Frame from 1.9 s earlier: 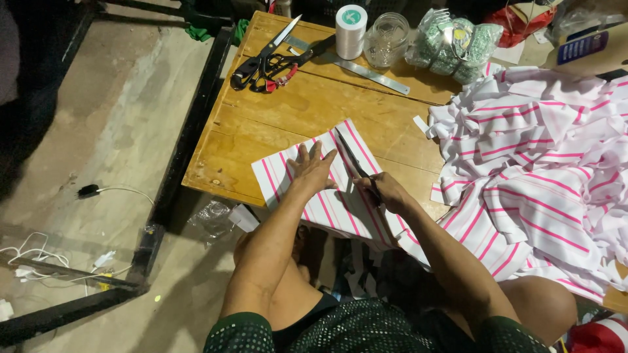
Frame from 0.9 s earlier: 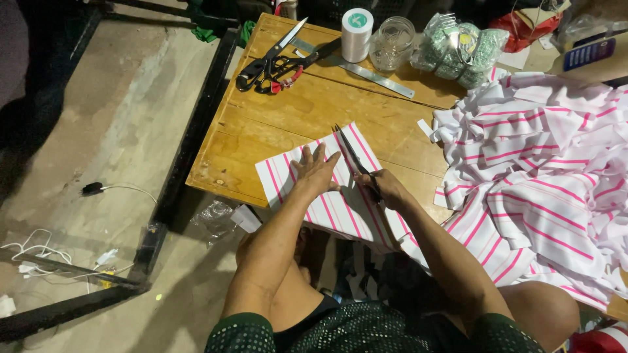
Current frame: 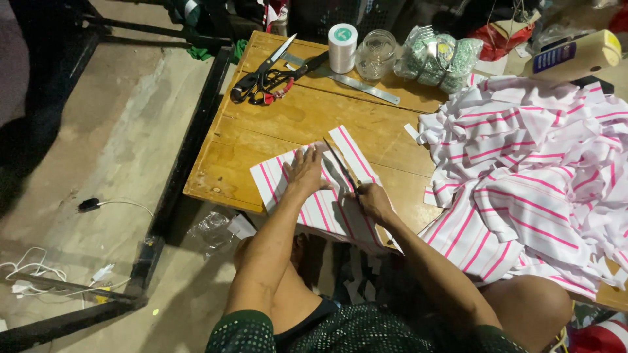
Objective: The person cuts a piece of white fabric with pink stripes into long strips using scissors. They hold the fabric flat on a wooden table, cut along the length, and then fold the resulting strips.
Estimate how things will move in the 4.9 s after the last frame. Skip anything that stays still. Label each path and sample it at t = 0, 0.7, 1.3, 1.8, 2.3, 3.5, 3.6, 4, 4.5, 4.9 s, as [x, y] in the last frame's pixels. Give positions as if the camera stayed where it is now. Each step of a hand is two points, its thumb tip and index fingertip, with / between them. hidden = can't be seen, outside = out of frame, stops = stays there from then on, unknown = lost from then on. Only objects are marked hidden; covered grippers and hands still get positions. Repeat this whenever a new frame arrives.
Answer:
black tailor's scissors: [352, 180] [352, 184] [336, 189] [326, 180] [323, 181] [401, 162] [402, 160] [399, 157] [395, 155] [394, 156]
white fabric panel with pink stripes: [312, 198] [309, 196] [301, 189] [298, 184] [298, 184] [325, 169] [322, 163] [320, 159] [319, 154] [319, 153]
narrow pink-striped fabric strip: [367, 176] [367, 176] [367, 176] [376, 192] [551, 125] hidden hidden hidden hidden hidden
left hand: [331, 189]/[319, 149] [320, 173]/[311, 142] [319, 150]/[310, 133] [368, 179]/[371, 172] [534, 127]/[551, 107] [344, 156]/[329, 125] [342, 146]/[327, 115] [340, 136]/[325, 105] [354, 117]/[334, 98] [361, 161]/[345, 131]
right hand: [357, 197]/[351, 197] [337, 209]/[355, 213] [351, 211]/[355, 205] [343, 200]/[347, 201] [349, 199]/[355, 194] [388, 182]/[404, 185] [389, 180]/[405, 185] [386, 178]/[402, 184] [383, 176]/[400, 181] [382, 176]/[398, 179]

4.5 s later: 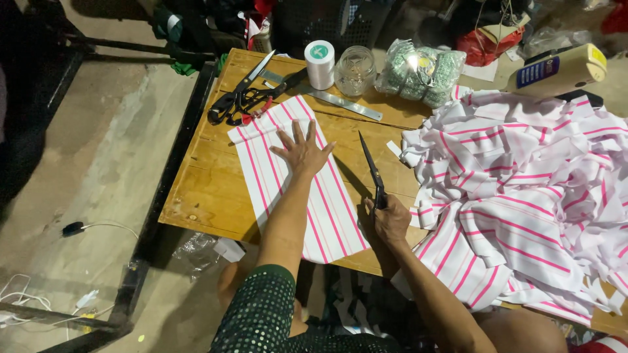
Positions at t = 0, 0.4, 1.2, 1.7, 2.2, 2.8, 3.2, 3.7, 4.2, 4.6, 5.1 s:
black tailor's scissors: [377, 177] [376, 178] [398, 287] [386, 293] [383, 283] [382, 288] [378, 276] [376, 276] [370, 283] stops
left hand: [332, 142]/[311, 122] [340, 188]/[323, 157] [351, 226]/[328, 203] [348, 248]/[328, 222] stops
right hand: [365, 200]/[383, 205] [364, 200]/[381, 202] [399, 315]/[414, 325] [397, 325]/[408, 337] [382, 308]/[398, 318] [377, 311]/[390, 327] [371, 303]/[385, 315] [373, 305]/[388, 319] [364, 318]/[369, 323] [391, 299]/[373, 304] [377, 288]/[378, 292]

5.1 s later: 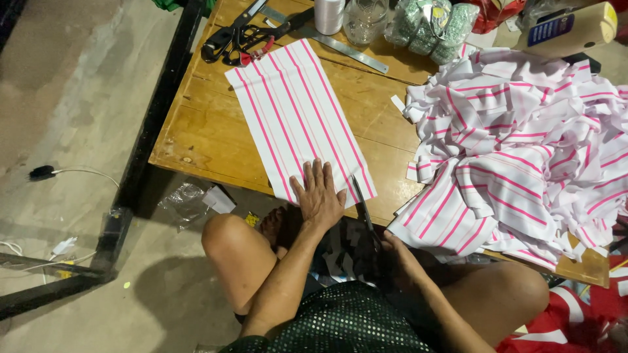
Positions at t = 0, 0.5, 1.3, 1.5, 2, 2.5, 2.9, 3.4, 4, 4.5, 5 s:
black tailor's scissors: [370, 226] [373, 222] [371, 219] [371, 219] [370, 219] [367, 213] [365, 206] [363, 201] [359, 194] [355, 185] [352, 176]
white fabric panel with pink stripes: [301, 125] [302, 124] [301, 126] [302, 127] [303, 130] [303, 133] [303, 137] stops
left hand: [345, 191]/[327, 165] [345, 191]/[327, 164] [347, 192]/[328, 166] [347, 193]/[328, 166] [348, 197]/[329, 169] [348, 200]/[330, 172] [349, 202]/[331, 174] [350, 205]/[335, 176] [349, 207]/[337, 178] [334, 218]/[338, 181] [341, 218]/[337, 180]
right hand: [375, 230]/[372, 237] [374, 248]/[381, 260] [364, 237]/[374, 250] [365, 237]/[375, 250] [364, 238]/[372, 250] [364, 232]/[374, 242] [358, 223]/[368, 234] [356, 220]/[362, 229] [355, 209]/[361, 219] [351, 200]/[358, 210] [347, 189]/[356, 199]

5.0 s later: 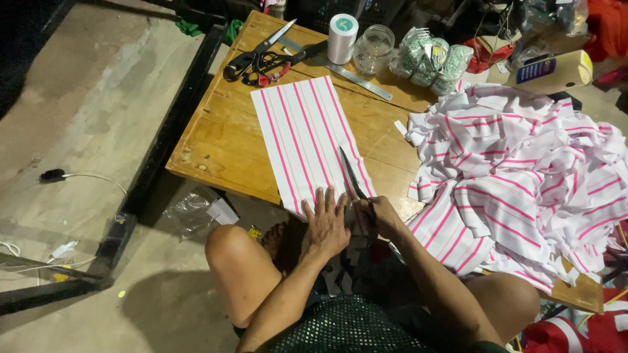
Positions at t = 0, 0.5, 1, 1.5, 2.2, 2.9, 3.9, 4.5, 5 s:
black tailor's scissors: [358, 192] [353, 181] [348, 172] [347, 163] [343, 143] [337, 137] [332, 119] [329, 111] [331, 108]
left hand: [347, 231]/[345, 194] [349, 226]/[340, 207] [350, 225]/[341, 209] [352, 224]/[343, 203] stops
right hand: [353, 204]/[360, 215] [347, 193]/[354, 205] [343, 181]/[347, 191] [339, 171]/[346, 182] [336, 149]/[342, 162] [330, 144]/[338, 155] [327, 129]/[332, 139] [324, 120]/[332, 131] [324, 117]/[331, 126]

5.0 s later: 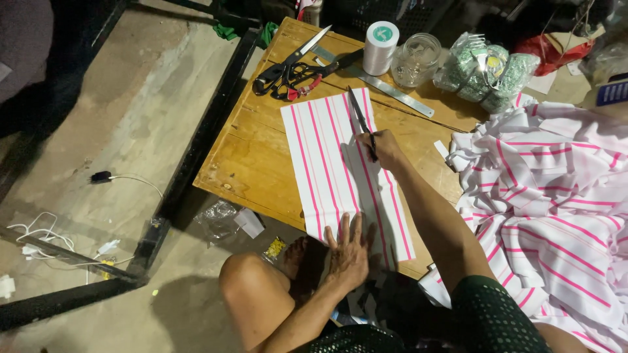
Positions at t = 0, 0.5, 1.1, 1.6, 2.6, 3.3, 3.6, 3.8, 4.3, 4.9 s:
black tailor's scissors: [364, 126] [370, 207] [374, 234] [371, 240] [410, 219] [421, 213] [419, 213] [419, 212] [419, 216] [415, 212]
white fabric panel with pink stripes: [339, 174] [334, 173] [343, 173] [343, 173] [350, 179] [344, 170] [347, 165] [347, 163] [339, 165] [349, 163]
narrow pink-striped fabric strip: [388, 178] [388, 178] [388, 174] [483, 165] [497, 156] stops
left hand: [364, 254]/[372, 227] [368, 257]/[367, 234] [377, 176]/[378, 170] [498, 140]/[496, 142] [382, 176]/[373, 149] [357, 133]/[357, 131] [367, 117]/[366, 115] [370, 132]/[353, 111] [337, 105]/[335, 101] [363, 154]/[359, 139]
right hand: [356, 137]/[363, 146] [379, 233]/[377, 228] [386, 259]/[388, 253] [381, 253]/[382, 252] [397, 239]/[406, 250] [404, 234]/[408, 247] stops

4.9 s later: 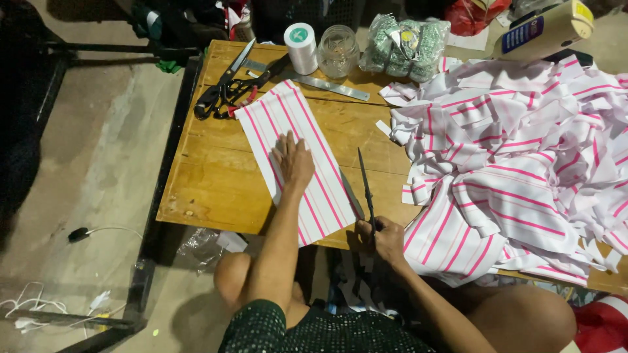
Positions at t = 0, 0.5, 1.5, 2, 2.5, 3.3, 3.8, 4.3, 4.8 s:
black tailor's scissors: [369, 196] [369, 253] [369, 257] [371, 258] [365, 253] [361, 248] [361, 243] [356, 240] [355, 235]
left hand: [309, 153]/[302, 140] [330, 222]/[326, 214] [331, 225]/[313, 203] [333, 227]/[313, 204] [335, 228]/[313, 206] [339, 237]/[316, 212] [337, 227]/[317, 201] [339, 230]/[319, 205] [340, 236]/[320, 209]
right hand: [359, 223]/[369, 227] [368, 280]/[384, 291] [363, 286]/[376, 295] [368, 286]/[382, 297] [360, 282]/[373, 291] [348, 266]/[362, 276] [357, 268]/[368, 274] [351, 262]/[363, 271] [349, 254]/[361, 261]

